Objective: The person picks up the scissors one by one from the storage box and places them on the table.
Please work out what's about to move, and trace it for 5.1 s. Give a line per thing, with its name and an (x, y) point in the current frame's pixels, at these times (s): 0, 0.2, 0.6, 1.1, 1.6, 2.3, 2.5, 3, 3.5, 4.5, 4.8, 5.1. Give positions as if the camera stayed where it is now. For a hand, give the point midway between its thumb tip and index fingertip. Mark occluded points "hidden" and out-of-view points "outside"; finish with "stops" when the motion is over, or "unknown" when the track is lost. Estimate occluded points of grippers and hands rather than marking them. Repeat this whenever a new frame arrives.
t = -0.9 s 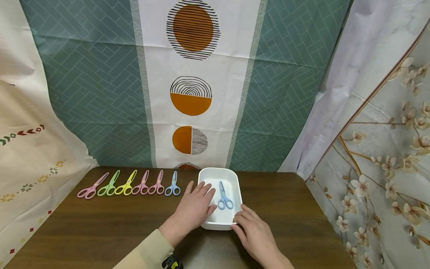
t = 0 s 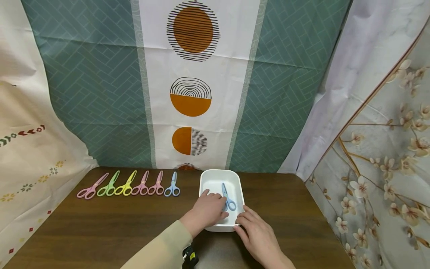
left hand: (224, 209) (226, 210) (226, 210) (227, 209) (227, 205) (223, 202) (224, 201) (224, 202) (224, 204) (216, 203) (215, 202) (213, 201)

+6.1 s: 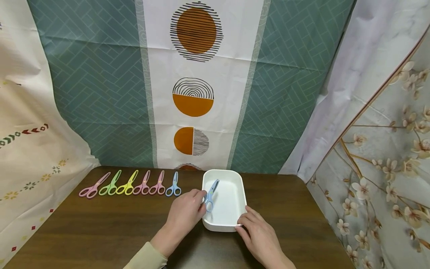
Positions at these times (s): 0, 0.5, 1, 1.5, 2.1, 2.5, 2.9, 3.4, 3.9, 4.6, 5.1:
light blue scissors: (210, 196) (201, 199) (190, 202) (185, 208) (184, 214) stops
left hand: (203, 200) (194, 204) (182, 207) (179, 212) (177, 218) (177, 222) (177, 223) (177, 224) (182, 228) (185, 236) (186, 238)

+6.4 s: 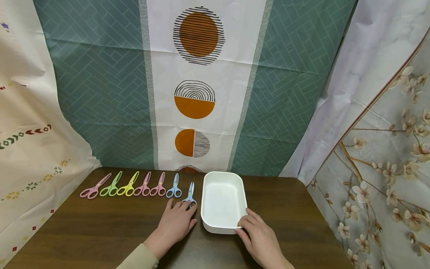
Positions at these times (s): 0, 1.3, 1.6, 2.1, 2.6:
light blue scissors: (190, 196) (191, 186) stops
left hand: (194, 214) (196, 202) (196, 202) (195, 201) (193, 200)
right hand: (235, 232) (235, 232) (235, 232) (234, 231) (232, 224)

